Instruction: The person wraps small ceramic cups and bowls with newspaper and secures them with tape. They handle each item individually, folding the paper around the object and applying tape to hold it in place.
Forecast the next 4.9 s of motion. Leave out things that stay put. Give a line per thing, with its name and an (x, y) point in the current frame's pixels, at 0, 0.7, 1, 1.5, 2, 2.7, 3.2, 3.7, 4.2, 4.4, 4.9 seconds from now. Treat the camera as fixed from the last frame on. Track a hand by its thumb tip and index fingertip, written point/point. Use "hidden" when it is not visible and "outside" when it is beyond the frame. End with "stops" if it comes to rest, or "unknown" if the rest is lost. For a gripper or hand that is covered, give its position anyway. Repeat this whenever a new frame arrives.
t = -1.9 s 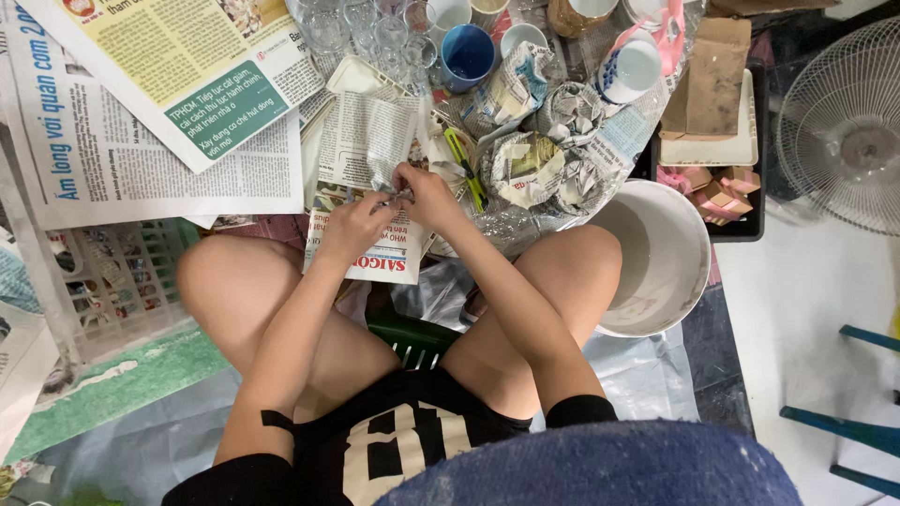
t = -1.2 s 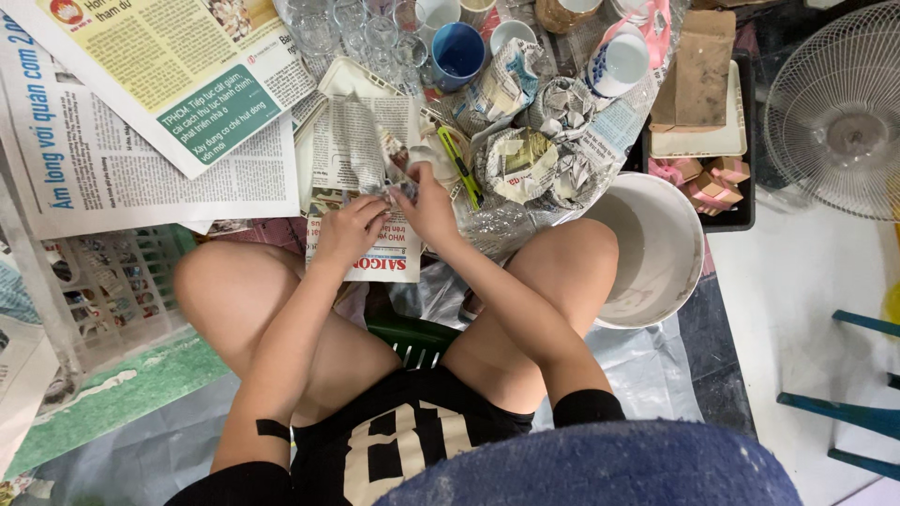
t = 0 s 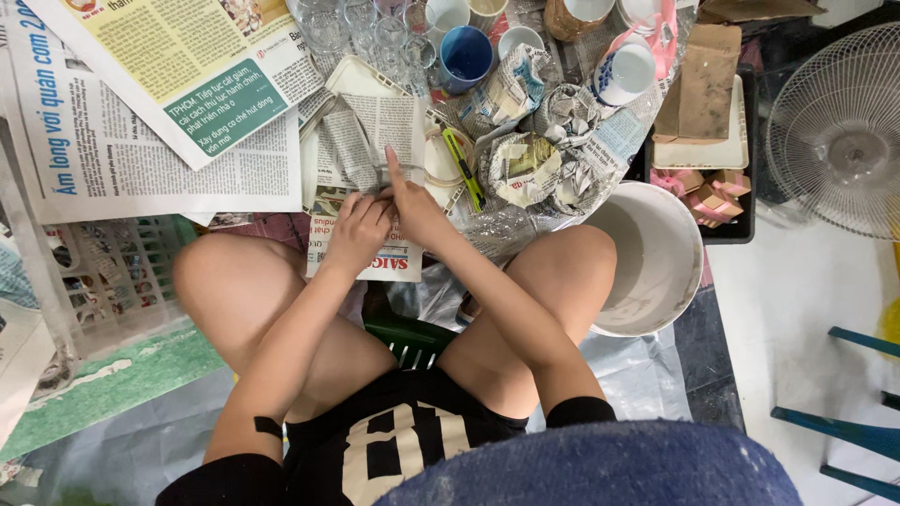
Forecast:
left hand: (385, 219)/(392, 205) (383, 213)/(388, 204) (388, 216)/(390, 206) (384, 218)/(376, 191) (382, 220)/(381, 200) (378, 219)/(382, 203) (367, 214)/(377, 210) stops
right hand: (400, 212)/(390, 146) (401, 210)/(401, 203) (401, 206)/(399, 195) (405, 209)/(395, 199) (406, 208)/(396, 201) (390, 216)/(393, 205) (394, 196)/(409, 184) (402, 187)/(401, 183) (403, 188)/(408, 170) (403, 187)/(410, 173) (399, 188)/(390, 172)

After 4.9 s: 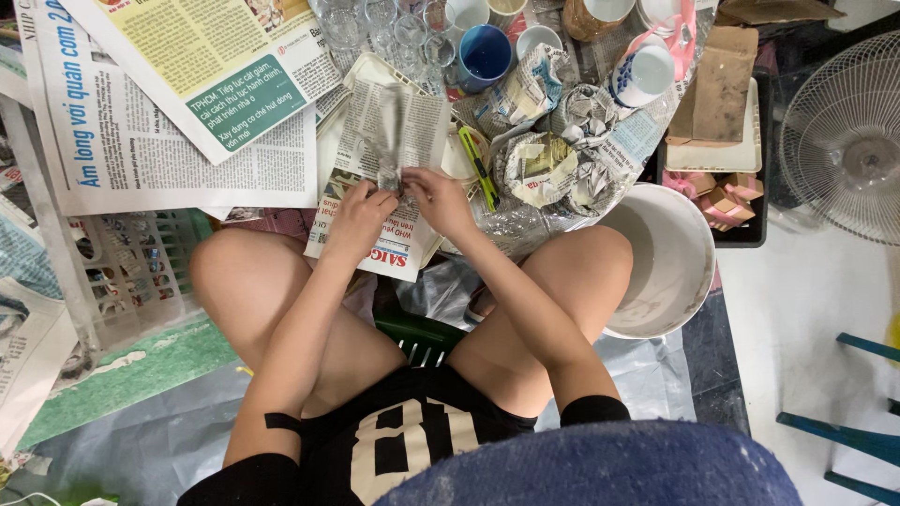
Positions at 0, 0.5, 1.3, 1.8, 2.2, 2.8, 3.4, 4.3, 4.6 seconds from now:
left hand: (382, 211)/(393, 202) (399, 212)/(393, 178) (399, 215)/(391, 183) (397, 212)/(394, 181) (392, 218)/(397, 187) (392, 196)/(388, 189) (390, 202)/(397, 191) (393, 198)/(386, 179) (393, 198)/(388, 173)
right hand: (412, 185)/(403, 169) (405, 189)/(405, 148) (406, 192)/(411, 182) (405, 190)/(409, 180) (397, 200)/(416, 181) (399, 204)/(401, 190) (403, 182)/(422, 169) (403, 187)/(413, 163) (404, 187)/(412, 168)

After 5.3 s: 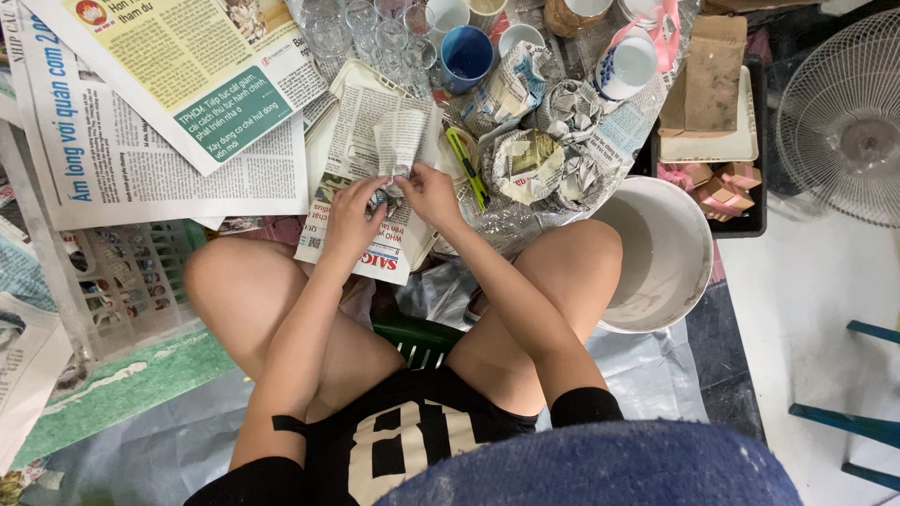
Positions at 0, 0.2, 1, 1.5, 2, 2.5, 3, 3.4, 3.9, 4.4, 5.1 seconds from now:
small newspaper-wrapped cup: (381, 197) (382, 196) (356, 192) (369, 206) (385, 204) (388, 209) (381, 212) stops
left hand: (385, 207)/(384, 178) (385, 205)/(391, 181) (375, 201)/(345, 170) (363, 231)/(368, 202) (367, 231)/(383, 212) (376, 248)/(387, 215) (375, 226)/(369, 196) (381, 217)/(365, 202) (377, 229)/(374, 221) (379, 222)/(374, 216) (377, 223)/(376, 211)
right hand: (397, 180)/(403, 172) (401, 177)/(408, 172) (401, 200)/(390, 183) (396, 224)/(385, 196) (397, 197)/(395, 192) (395, 205)/(402, 200) (395, 207)/(399, 201) (389, 231)/(390, 197) (402, 212)/(389, 209) (398, 225)/(387, 205) (388, 224)/(394, 209)

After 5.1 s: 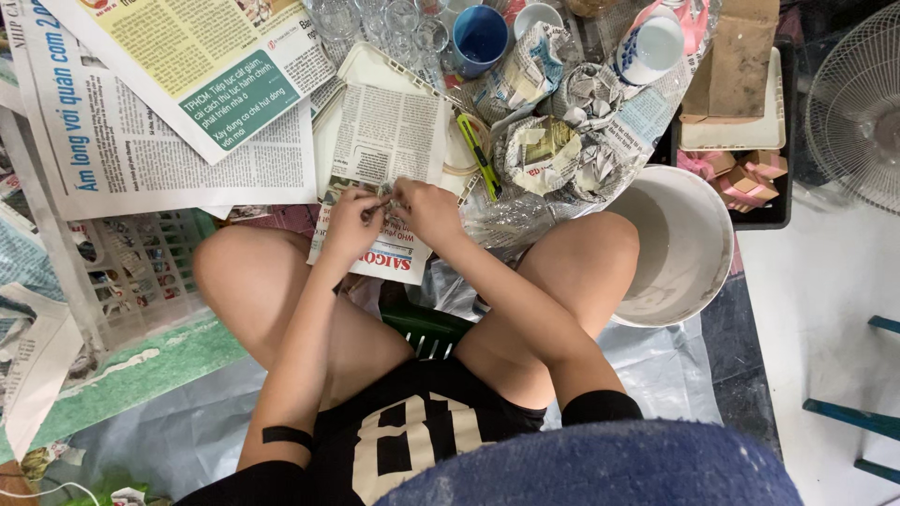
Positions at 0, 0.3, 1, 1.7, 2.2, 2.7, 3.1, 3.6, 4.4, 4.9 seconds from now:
small newspaper-wrapped cup: (384, 205) (383, 206) (383, 200) (374, 195) (367, 183) stops
roll of masking tape: (460, 145) (460, 145) (460, 145) (449, 146) (450, 127) (430, 166) (427, 176) (452, 200) hidden hidden
left hand: (383, 211)/(382, 199) (393, 217)/(383, 199) (389, 209)/(384, 190) (379, 201)/(365, 190) (370, 182)/(356, 164) (431, 204)/(422, 186) (435, 204)/(431, 191) (450, 234)/(443, 228) (434, 206)/(440, 216) (427, 218)/(426, 224)
right hand: (394, 212)/(400, 197) (395, 207)/(399, 198) (397, 204)/(391, 182) (429, 179)/(428, 167) (448, 155)/(456, 149) (447, 153)/(437, 154) (445, 162)/(448, 156) (523, 113)/(523, 116) (489, 158)/(487, 152) (448, 157)/(449, 147)

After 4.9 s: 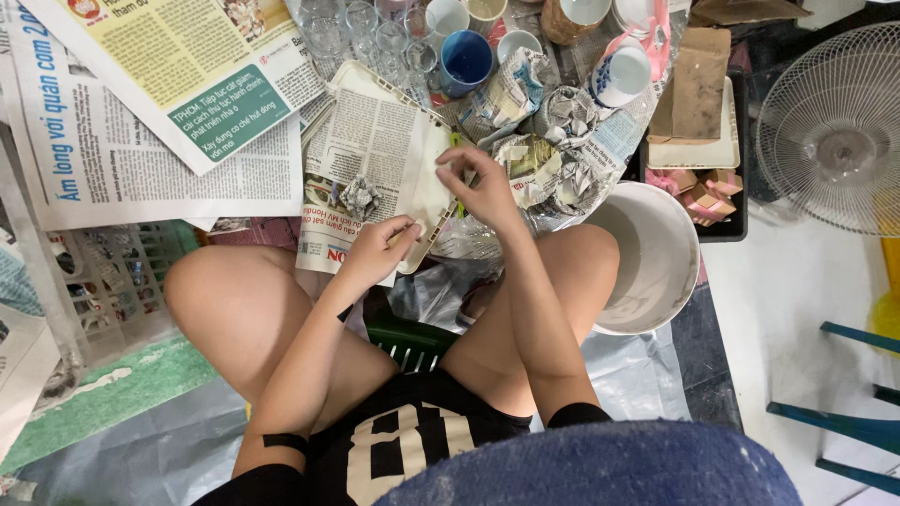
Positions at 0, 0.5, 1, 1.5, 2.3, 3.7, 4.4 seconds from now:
roll of masking tape: hidden hidden hidden (419, 247) (404, 187) (406, 175) (406, 175)
left hand: (417, 231)/(416, 237) (411, 232)/(420, 220) (413, 221)/(418, 228) (409, 208)/(428, 222) (427, 186)/(436, 176) (411, 215)/(408, 209) (341, 211)/(322, 183)
right hand: (439, 172)/(439, 163) (436, 218)/(428, 209) (428, 214)/(427, 210) (493, 202)/(497, 198) (435, 195)/(476, 175) (429, 198)/(426, 193) (443, 169)/(451, 166)

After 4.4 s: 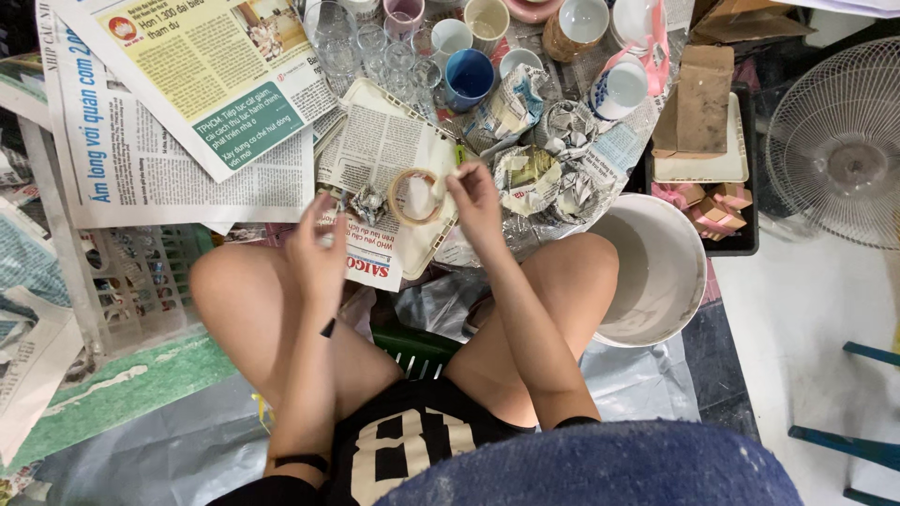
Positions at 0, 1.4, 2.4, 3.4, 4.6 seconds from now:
small newspaper-wrapped cup: (367, 201) (357, 209) (365, 214) (379, 216) (600, 127)
left hand: (347, 218)/(329, 191) (369, 213)/(356, 204) (376, 222)/(369, 203) (374, 217)/(361, 200) (382, 217)/(390, 214)
right hand: (447, 179)/(455, 176) (379, 206)/(395, 177) (389, 221)/(395, 185) (384, 230)/(393, 204) (583, 134)/(602, 117)

